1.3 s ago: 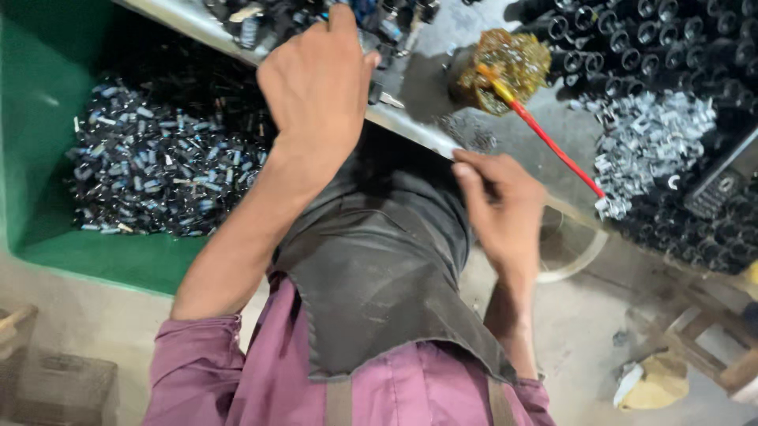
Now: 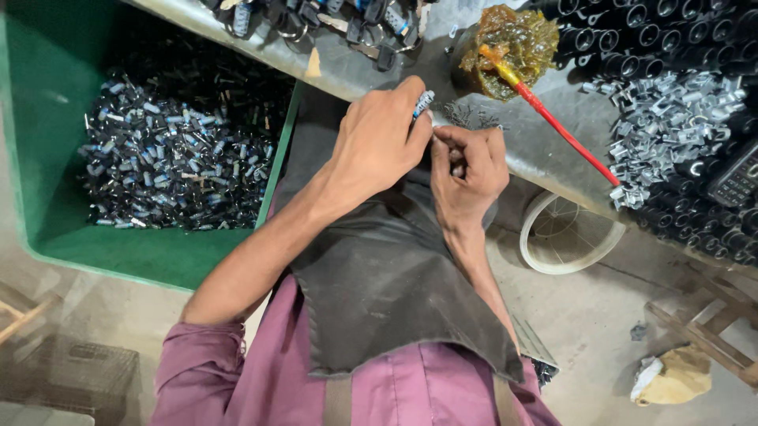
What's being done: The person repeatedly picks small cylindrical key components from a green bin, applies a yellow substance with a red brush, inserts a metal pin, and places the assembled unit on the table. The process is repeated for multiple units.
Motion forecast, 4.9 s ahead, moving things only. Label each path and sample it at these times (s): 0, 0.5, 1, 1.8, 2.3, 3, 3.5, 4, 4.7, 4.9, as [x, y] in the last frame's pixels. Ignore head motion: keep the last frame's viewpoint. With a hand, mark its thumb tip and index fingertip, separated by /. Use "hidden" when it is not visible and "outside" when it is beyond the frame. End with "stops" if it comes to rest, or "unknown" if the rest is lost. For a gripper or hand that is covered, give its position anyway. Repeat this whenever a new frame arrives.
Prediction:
red brush with yellow tip: [550, 118] [550, 118] [550, 118] [550, 118] [550, 118] [607, 136] [564, 120] stops
grey and blue lock cylinder with keys: [422, 105] [420, 136] [431, 147] [439, 149] [436, 156] [459, 89] hidden hidden hidden hidden
left hand: [437, 103]/[423, 92] [414, 143]/[426, 131] [420, 152]/[436, 145] [425, 154]/[441, 146] [417, 159]/[438, 144] [429, 89]/[449, 85] [300, 172]/[307, 153] unknown
right hand: [437, 134]/[445, 132] [430, 153]/[442, 146] [438, 159]/[453, 156] [444, 159]/[463, 159] [505, 174]/[506, 137] [634, 144]/[627, 136] [431, 161]/[438, 131] [416, 141]/[425, 136] [422, 171]/[436, 163] [424, 173]/[438, 165]

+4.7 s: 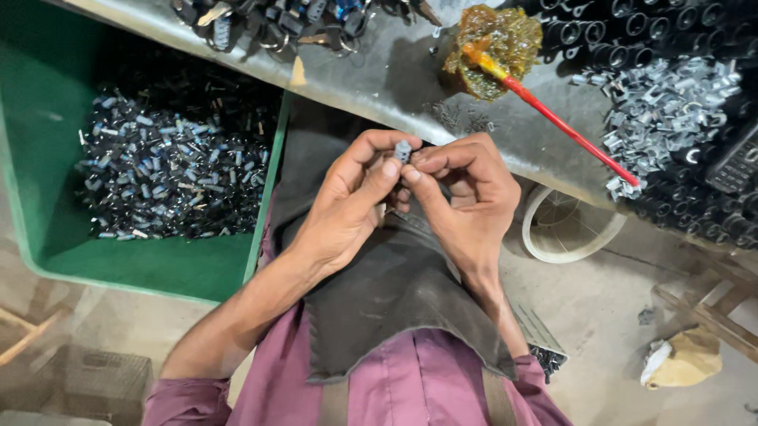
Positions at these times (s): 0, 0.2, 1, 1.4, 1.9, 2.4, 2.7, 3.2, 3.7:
red brush with yellow tip: [552, 116] [552, 116] [614, 126] [615, 157] [610, 138] [550, 117] stops
grey and blue lock cylinder with keys: [402, 153] [408, 159] [427, 123] [446, 100] [433, 105] hidden hidden hidden hidden
grey and blue lock cylinder: hidden hidden hidden hidden hidden hidden [349, 24] [520, 229] outside
left hand: [390, 164]/[409, 146] [393, 170]/[416, 152] [410, 142]/[415, 118] [418, 107]/[440, 102] [411, 120]/[429, 110] [367, 6]/outside [363, 25]/[349, 3] [336, 99]/[348, 75] [315, 60]/[314, 42]
right hand: [414, 173]/[427, 165] [416, 174]/[429, 167] [619, 117]/[617, 112] [633, 151]/[629, 144] [620, 127]/[611, 120] [450, 167]/[437, 158] [410, 183]/[400, 165] [519, 228]/[531, 215] outside

